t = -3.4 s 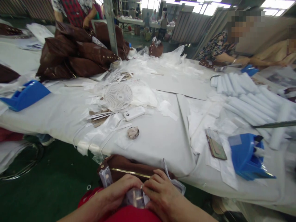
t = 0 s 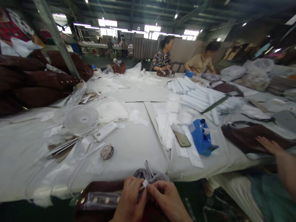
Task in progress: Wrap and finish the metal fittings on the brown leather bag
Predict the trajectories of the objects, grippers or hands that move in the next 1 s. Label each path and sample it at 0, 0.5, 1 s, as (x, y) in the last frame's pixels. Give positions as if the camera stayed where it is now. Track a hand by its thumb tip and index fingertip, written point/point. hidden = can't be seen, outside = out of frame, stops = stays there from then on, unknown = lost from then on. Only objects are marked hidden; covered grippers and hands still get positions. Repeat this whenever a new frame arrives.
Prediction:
left hand: (144, 189)/(147, 182) (140, 187)/(146, 178) (139, 179)/(143, 174)
right hand: (147, 182)/(150, 197) (144, 181)/(147, 196) (144, 182)/(154, 177)

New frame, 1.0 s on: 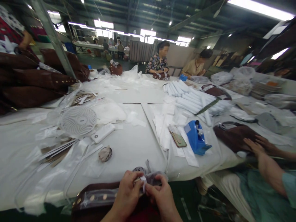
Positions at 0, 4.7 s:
brown leather bag with plastic-wrapped strap: (116, 200) (175, 95)
right hand: (146, 182)/(154, 177) (185, 164)/(178, 165)

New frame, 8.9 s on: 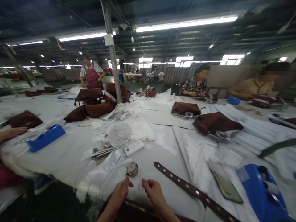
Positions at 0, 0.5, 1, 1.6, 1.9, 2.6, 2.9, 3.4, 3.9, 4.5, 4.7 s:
brown leather bag with gold zipper and studded strap: (139, 214) (136, 218) (135, 218) (136, 216) (136, 215) (135, 215) (133, 216) (128, 218) (128, 217) (127, 220) (128, 221)
small translucent plastic wrapping piece: (138, 186) (137, 189) (137, 188) (139, 185) (139, 184) (136, 184) (132, 183) (124, 183) (123, 183) (121, 183) (121, 183)
left hand: (128, 175)/(132, 186) (135, 183)/(131, 192) (132, 180)/(131, 186) (133, 188)/(133, 196) (134, 186)/(135, 193) (131, 186)/(133, 180) (130, 184)/(132, 187) (112, 184)/(112, 176) (121, 189)/(120, 191) (118, 191)/(118, 191) (118, 190)/(117, 191)
right hand: (142, 177)/(145, 189) (139, 183)/(141, 200) (140, 181)/(143, 191) (141, 176)/(143, 186) (141, 176)/(143, 186) (138, 178)/(140, 188) (131, 185)/(133, 196) (125, 189)/(126, 199) (122, 193)/(120, 199) (124, 190)/(124, 202) (124, 190)/(125, 201)

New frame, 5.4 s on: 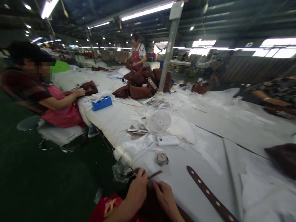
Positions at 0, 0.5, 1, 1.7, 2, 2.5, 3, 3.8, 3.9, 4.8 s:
brown leather bag with gold zipper and studded strap: (152, 207) (141, 205) (146, 204) (143, 197) (143, 195) (146, 195) (146, 195) (145, 197) (145, 198) (149, 195)
small translucent plastic wrapping piece: (154, 177) (148, 173) (145, 172) (144, 173) (145, 171) (148, 171) (146, 173) (145, 174) (146, 174) (151, 169)
left hand: (146, 180)/(150, 179) (144, 174)/(146, 174) (145, 173)/(147, 175) (143, 175)/(145, 177) (143, 171)/(143, 175) (144, 171)/(144, 175) (144, 171)/(145, 175) (143, 170)/(145, 173) (143, 172)/(146, 173) (147, 171)/(146, 177)
right hand: (153, 180)/(153, 190) (146, 179)/(146, 188) (150, 179)/(142, 176) (145, 170)/(147, 175) (147, 170)/(146, 174) (155, 166)/(153, 168) (150, 175)/(148, 175) (151, 177)/(148, 179) (152, 177)/(149, 179) (156, 172)/(156, 173)

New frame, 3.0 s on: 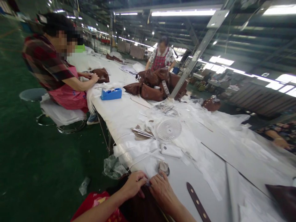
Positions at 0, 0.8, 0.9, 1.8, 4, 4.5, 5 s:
brown leather bag with gold zipper and studded strap: (146, 207) (144, 208) (145, 209) (150, 208) outside (153, 221) (146, 214)
small translucent plastic wrapping piece: (148, 182) (148, 183) (148, 183) (155, 179) (160, 189) (160, 190) (156, 184)
left hand: (147, 179)/(147, 183) (147, 178)/(148, 181) (147, 181)/(149, 183) (151, 181)/(148, 186) (155, 189)/(151, 187) (149, 186)/(152, 188) (147, 183)/(150, 185)
right hand: (152, 184)/(150, 185) (153, 187)/(150, 188) (154, 187)/(150, 189) (160, 184)/(159, 184) unknown

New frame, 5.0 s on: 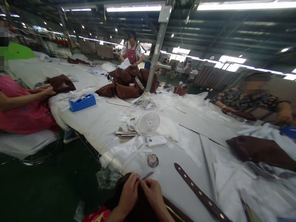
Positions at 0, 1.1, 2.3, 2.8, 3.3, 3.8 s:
brown leather bag with gold zipper and studded strap: (142, 208) (143, 206) hidden hidden hidden (149, 206)

